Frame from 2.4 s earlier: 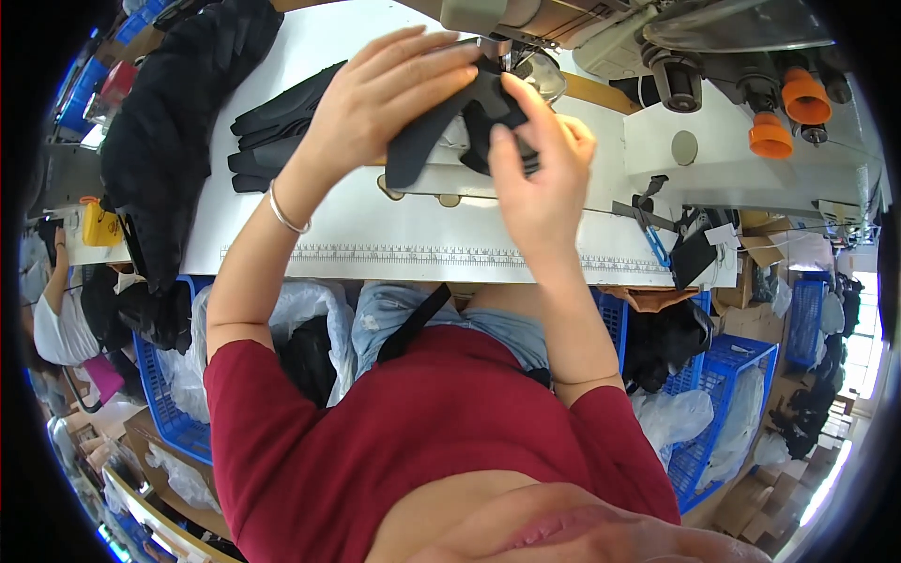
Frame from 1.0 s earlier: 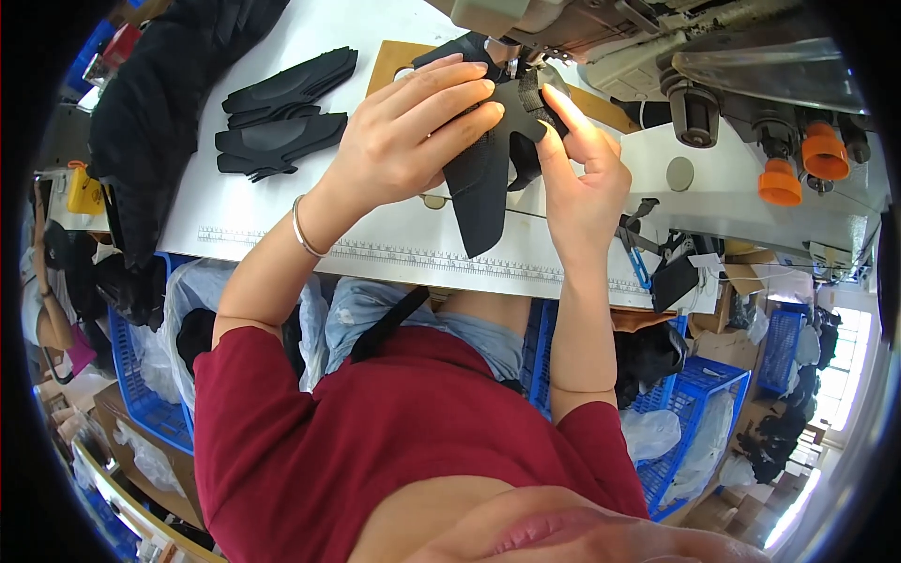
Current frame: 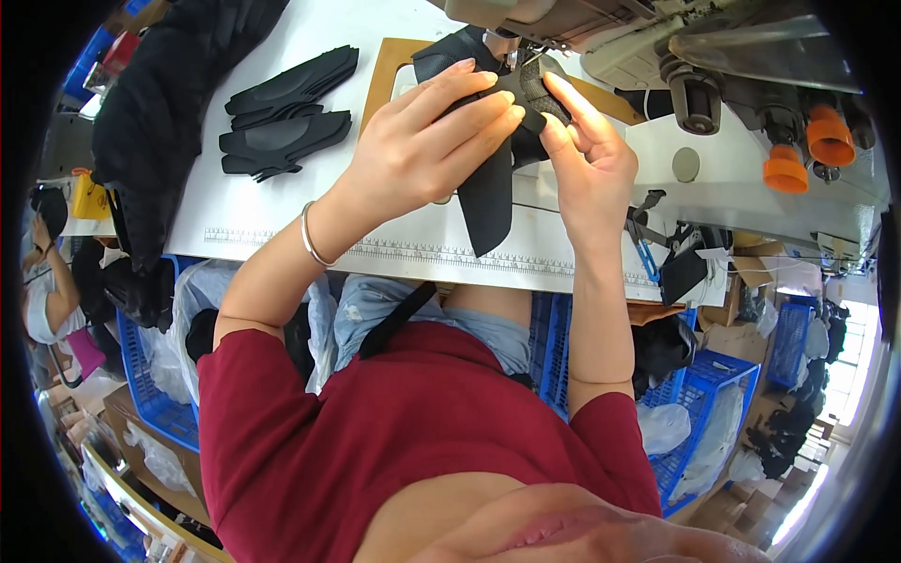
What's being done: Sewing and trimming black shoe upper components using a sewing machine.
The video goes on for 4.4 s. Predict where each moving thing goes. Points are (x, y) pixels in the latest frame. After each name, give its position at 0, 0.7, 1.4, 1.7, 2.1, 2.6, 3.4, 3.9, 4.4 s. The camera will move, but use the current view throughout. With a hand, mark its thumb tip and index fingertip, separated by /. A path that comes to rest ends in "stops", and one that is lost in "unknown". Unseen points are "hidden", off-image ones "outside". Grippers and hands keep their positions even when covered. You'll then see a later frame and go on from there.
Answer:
black shoe upper: (507, 134) (513, 115) (506, 125) (517, 101) (517, 103) (516, 109) (514, 106) (505, 100) (506, 97)
left hand: (480, 136)/(506, 111) (487, 142)/(511, 120) (455, 162)/(512, 96) (479, 128)/(491, 101) (487, 122)/(494, 95) (484, 115)/(505, 88) (482, 125)/(504, 105) (505, 132)/(508, 107) (500, 129)/(510, 102)
right hand: (538, 124)/(545, 81) (543, 151)/(548, 87) (518, 144)/(545, 85) (504, 134)/(539, 81) (507, 134)/(540, 82) (498, 133)/(544, 81) (515, 128)/(543, 80) (543, 109)/(539, 77) (545, 110)/(541, 82)

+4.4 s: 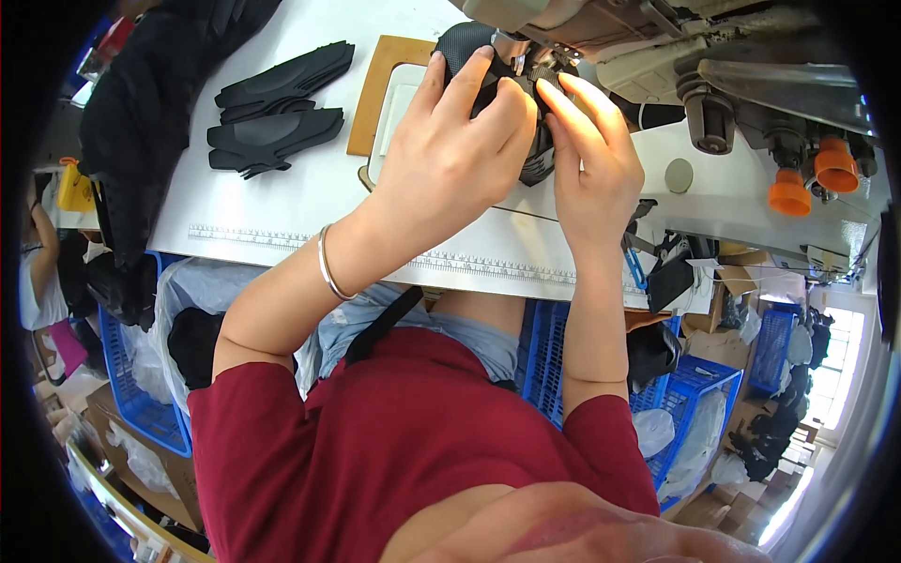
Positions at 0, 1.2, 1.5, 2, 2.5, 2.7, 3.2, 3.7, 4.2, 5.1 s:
black shoe upper: (507, 101) (498, 138) (497, 140) (496, 142) (467, 117) (466, 111) (499, 130) (498, 130) (509, 129) (509, 122)
left hand: (499, 134)/(511, 107) (477, 93)/(490, 76) (489, 87)/(493, 76) (480, 90)/(492, 70) (425, 40)/(449, 18) (417, 73)/(477, 42) (448, 114)/(487, 85) (444, 113)/(486, 84) (449, 113)/(490, 84) (445, 99)/(492, 79)
right hand: (545, 116)/(543, 88) (541, 106)/(540, 83) (539, 106)/(541, 80) (535, 108)/(537, 81) (504, 138)/(515, 104) (497, 129)/(491, 93) (532, 123)/(527, 98) (529, 126)/(524, 98) (535, 115)/(532, 92) (533, 109)/(532, 89)

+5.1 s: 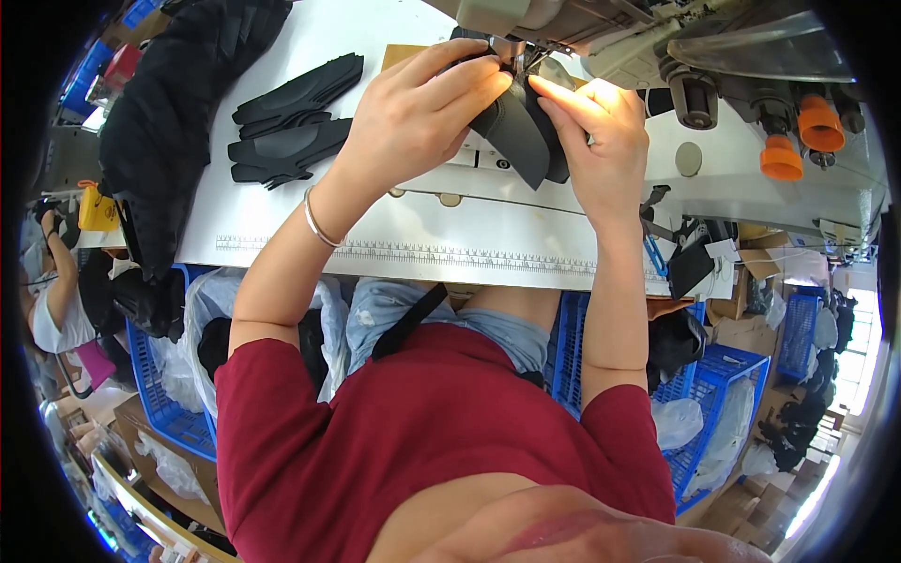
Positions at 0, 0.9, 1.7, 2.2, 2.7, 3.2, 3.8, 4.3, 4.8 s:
black shoe upper: (517, 118) (521, 105) (533, 106) (530, 99) (536, 97) (531, 96) (538, 98) (524, 92) (520, 96)
left hand: (454, 102)/(496, 79) (481, 147)/(504, 101) (537, 147)/(527, 106) (538, 143)/(533, 113) (542, 148)/(531, 112) (548, 141)/(540, 108) (544, 142)/(535, 102) (521, 140)/(530, 105) (519, 130)/(522, 103)
right hand: (538, 105)/(535, 85) (547, 123)/(546, 81) (564, 102)/(558, 76) (569, 96)/(560, 71) (576, 95)/(576, 71) (593, 90)/(590, 69) (591, 105)/(596, 72) (596, 117)/(610, 109) (582, 132)/(549, 83)

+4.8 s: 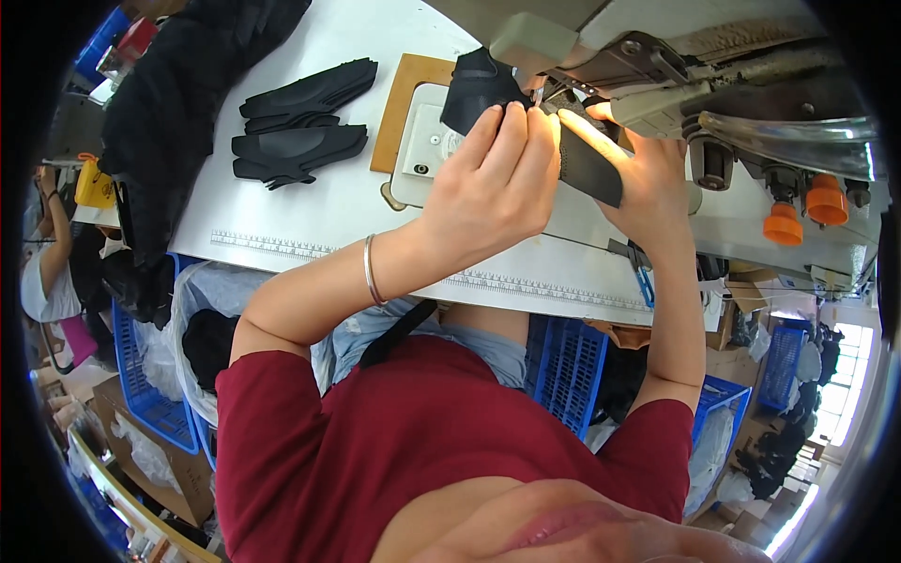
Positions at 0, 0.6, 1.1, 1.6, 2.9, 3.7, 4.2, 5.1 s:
black shoe upper: (532, 124) (546, 149) (534, 160) (528, 159) (539, 163) (542, 158) (552, 139) (546, 122)
left hand: (528, 159)/(535, 132) (504, 155)/(526, 125) (485, 142)/(519, 122) (487, 150)/(516, 132) (483, 140)/(507, 125) (479, 126)/(501, 106) (486, 111)/(510, 95) (488, 122)/(526, 109)
right hand: (589, 164)/(562, 114) (553, 200)/(559, 125) (536, 190)/(550, 126) (525, 184)/(549, 121) (556, 154)/(566, 112) (516, 170)/(560, 123) (515, 173)/(545, 128) (574, 145)/(562, 98)

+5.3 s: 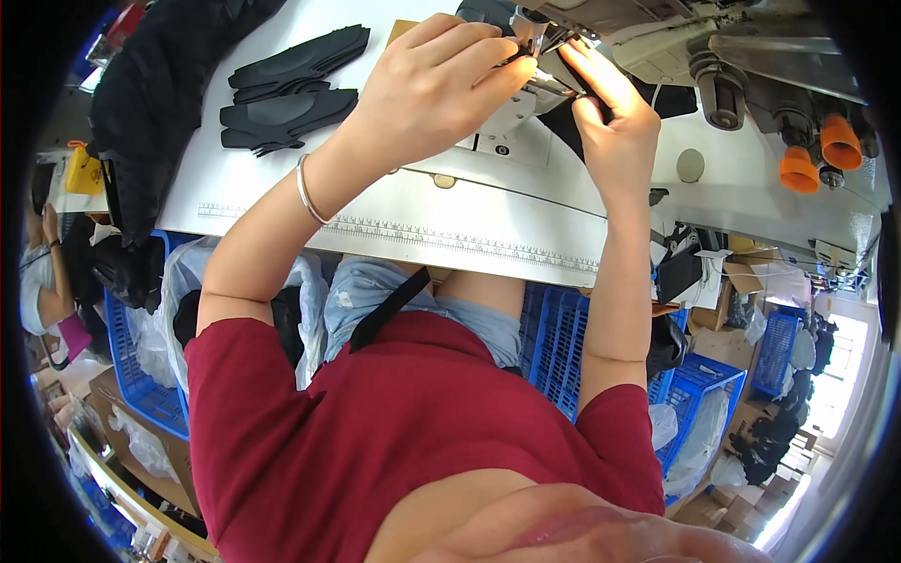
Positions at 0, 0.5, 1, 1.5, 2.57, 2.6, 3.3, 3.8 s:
black shoe upper: (549, 77) (534, 41) outside (297, 203) (343, 226) (350, 225) (380, 224) (381, 234)
blue-handled thread snips: (644, 253) (644, 253) (644, 253) (644, 253) (638, 241) (643, 246) (643, 250) (494, 254)
left hand: (484, 74)/(517, 63) (456, 87)/(461, 60) outside (322, 240)/(312, 196) (335, 235)/(352, 198) (341, 233)/(357, 197) (385, 242)/(390, 211) (387, 247)/(389, 221)
right hand: (579, 98)/(565, 49) (595, 95)/(583, 47) (587, 108)/(594, 71) (376, 148)/(373, 133) (637, 244)/(646, 233) (638, 248)/(648, 237) (654, 250)/(655, 241) (491, 254)/(486, 209)

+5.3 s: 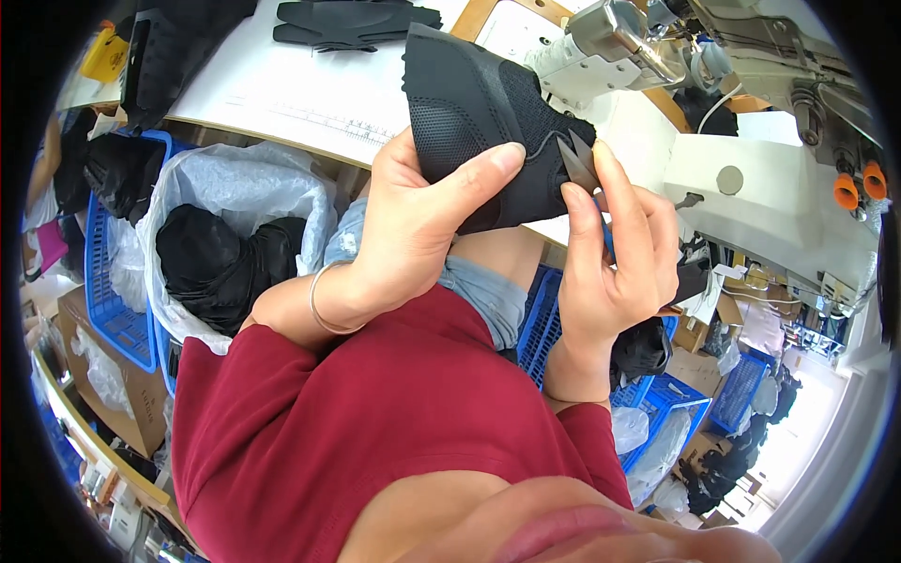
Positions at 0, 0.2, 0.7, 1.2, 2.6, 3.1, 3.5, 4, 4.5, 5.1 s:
black shoe upper: (493, 129) (492, 130) (500, 145) (495, 142) (351, 243) (344, 247) (342, 252) (335, 238) (343, 250) (340, 249)
blue-handled thread snips: (591, 190) (593, 191) (615, 187) (599, 205) (492, 162) (485, 181) (482, 180) (476, 170) stops
left hand: (506, 154)/(512, 131) (513, 161)/(517, 139) (524, 167)/(528, 144) (524, 168)/(530, 148) (436, 205)/(451, 174) (451, 201)/(462, 182) (449, 207)/(461, 196) (457, 203)/(466, 172) (456, 207)/(468, 196) (453, 212)/(472, 194)
right hand: (556, 187)/(596, 146) (559, 189)/(599, 152) (576, 178)/(606, 151) (557, 194)/(590, 163) (475, 168)/(484, 131) (491, 196)/(489, 173) (489, 195)/(487, 173) (482, 184)/(492, 176) stops

